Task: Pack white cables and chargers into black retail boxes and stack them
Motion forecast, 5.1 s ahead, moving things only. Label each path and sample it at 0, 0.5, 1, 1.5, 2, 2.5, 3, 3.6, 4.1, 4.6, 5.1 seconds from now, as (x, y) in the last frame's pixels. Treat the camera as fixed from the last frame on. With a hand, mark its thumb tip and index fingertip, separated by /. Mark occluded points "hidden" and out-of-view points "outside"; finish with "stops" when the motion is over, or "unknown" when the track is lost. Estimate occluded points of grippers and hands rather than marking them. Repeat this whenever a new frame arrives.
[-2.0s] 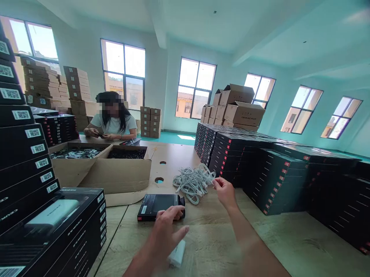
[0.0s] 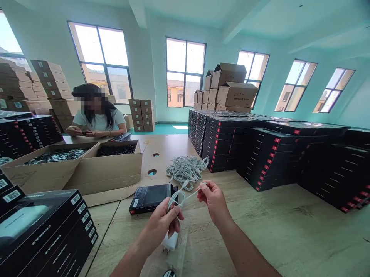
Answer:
coiled white cable: (177, 202) (179, 203) (177, 205) (177, 206) (178, 206) (176, 208) (177, 205) (175, 198) (184, 201) (183, 204) (182, 209)
left hand: (184, 204)/(179, 214) (179, 208)/(174, 213) (177, 208)/(172, 213) (180, 212)/(177, 216) (179, 206)/(177, 213) (174, 208)/(172, 216) (182, 202)/(178, 210) (178, 195)/(176, 198) (186, 200)/(185, 205) (187, 203)/(184, 209) (185, 211)/(181, 214)
right hand: (200, 182)/(200, 186) (189, 194)/(186, 196) (189, 198)/(185, 202) (185, 201)/(184, 200) (186, 197)/(185, 200) (183, 197)/(179, 200) (179, 199)/(181, 206) (181, 197)/(176, 196) (193, 187)/(193, 184) (191, 196)/(191, 194) (187, 203)/(187, 199)

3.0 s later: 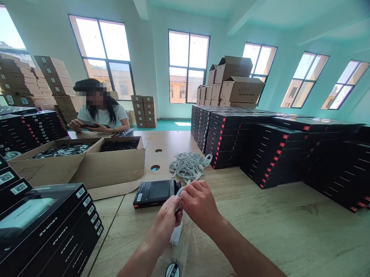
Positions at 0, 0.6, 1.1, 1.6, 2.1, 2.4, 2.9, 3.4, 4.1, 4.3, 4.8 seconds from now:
coiled white cable: (179, 199) (177, 193) (186, 196) (185, 199) (184, 204) (185, 199) (179, 196) (180, 195) (177, 199) (178, 199) (186, 196)
left hand: (184, 196)/(180, 205) (181, 190)/(178, 193) (189, 195)/(188, 200) (190, 198)/(187, 204) (188, 206)/(184, 209) (191, 198)/(186, 201) (187, 195)/(180, 198) (188, 195)/(180, 198) (182, 195)/(179, 198) (182, 193)/(177, 195) (183, 198)/(184, 202)
right hand: (181, 194)/(183, 201) (184, 192)/(179, 191) (195, 183)/(195, 179) (194, 191)/(194, 189) (190, 198)/(190, 195) (191, 187)/(191, 186) (188, 194)/(186, 191) (190, 194)/(187, 195) (185, 194)/(182, 193) (185, 192)/(184, 196) (199, 187)/(195, 189)

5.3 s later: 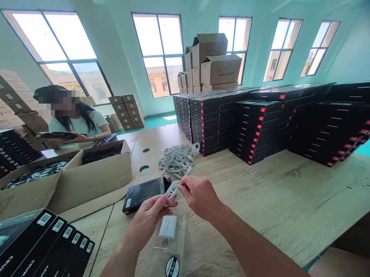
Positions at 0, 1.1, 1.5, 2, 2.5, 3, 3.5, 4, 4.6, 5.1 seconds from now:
clear plastic tray with white charger: (169, 245) (169, 245) (170, 237) (173, 210) (167, 190) (158, 189) (161, 193) (164, 191) (154, 196) (165, 200)
coiled white cable: (171, 194) (181, 198) (203, 183) (202, 176) (175, 195) (168, 197) (170, 202) (171, 201) (163, 205) (172, 210)
left hand: (168, 194)/(174, 203) (177, 194)/(181, 199) (153, 255)/(149, 245) (165, 216)/(167, 204) (169, 197)/(163, 191) (161, 194)/(159, 187) (167, 194)/(164, 191) (167, 208)/(162, 184) (157, 200)/(153, 180) (169, 205)/(162, 182)
right hand: (181, 184)/(181, 189) (182, 172)/(176, 180) (205, 157)/(204, 172) (204, 160)/(200, 163) (182, 178)/(176, 172) (179, 185)/(172, 176) (171, 196)/(170, 183) (173, 196)/(171, 182) (174, 190)/(175, 183) (173, 185)/(174, 176)

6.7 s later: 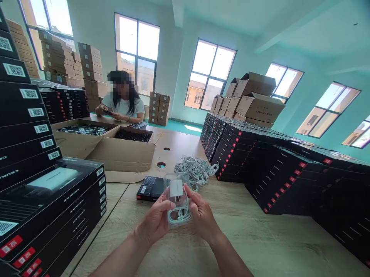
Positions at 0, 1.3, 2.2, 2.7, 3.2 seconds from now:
black retail box: (153, 189) (166, 190) (174, 205) (192, 209) (194, 209)
clear plastic tray with white charger: (178, 201) (207, 179) (199, 199) (194, 194) hidden
coiled white cable: (179, 215) (198, 178) (189, 203) (192, 207) hidden
left hand: (176, 207)/(180, 187) (176, 200)/(185, 185) (178, 213)/(190, 181) (195, 217)/(174, 180) (183, 199)/(184, 189)
right hand: (190, 202)/(183, 186) (222, 187)/(222, 180) (202, 205)/(196, 195) (212, 187)/(204, 184) (212, 193)/(210, 193)

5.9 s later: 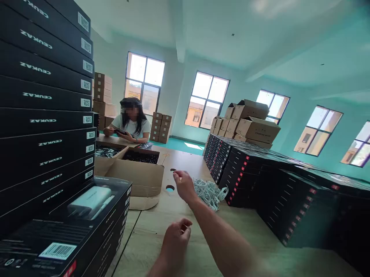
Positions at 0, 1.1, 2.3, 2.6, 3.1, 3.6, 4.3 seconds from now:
right hand: (174, 174)/(171, 175) (219, 226)/(211, 222) (220, 223)/(214, 227) (220, 222)/(213, 225) (220, 224)/(214, 228) (216, 221)/(214, 231) (216, 226)/(213, 217)

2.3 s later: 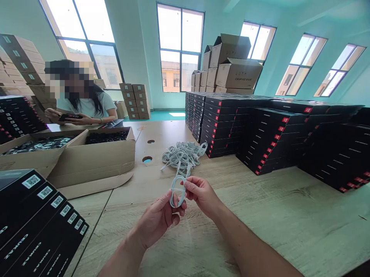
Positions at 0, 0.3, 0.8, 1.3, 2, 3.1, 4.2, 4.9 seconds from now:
coiled white cable: (178, 192) (179, 191) (179, 192) (180, 194) (181, 194) (180, 188) (179, 190) (189, 195)
left hand: (173, 190)/(175, 205) (174, 191)/(177, 206) (174, 191)/(175, 205) (175, 193)/(176, 207) (176, 191)/(174, 206) (182, 195)/(181, 208) (183, 194)/(184, 201) (187, 195)/(191, 204)
right hand: (184, 182)/(182, 187) (184, 181)/(180, 185) (184, 182)/(182, 187) (186, 180)/(185, 188) (184, 184)/(181, 177) (186, 181)/(185, 184) (183, 182)/(186, 187) (185, 176)/(181, 176)

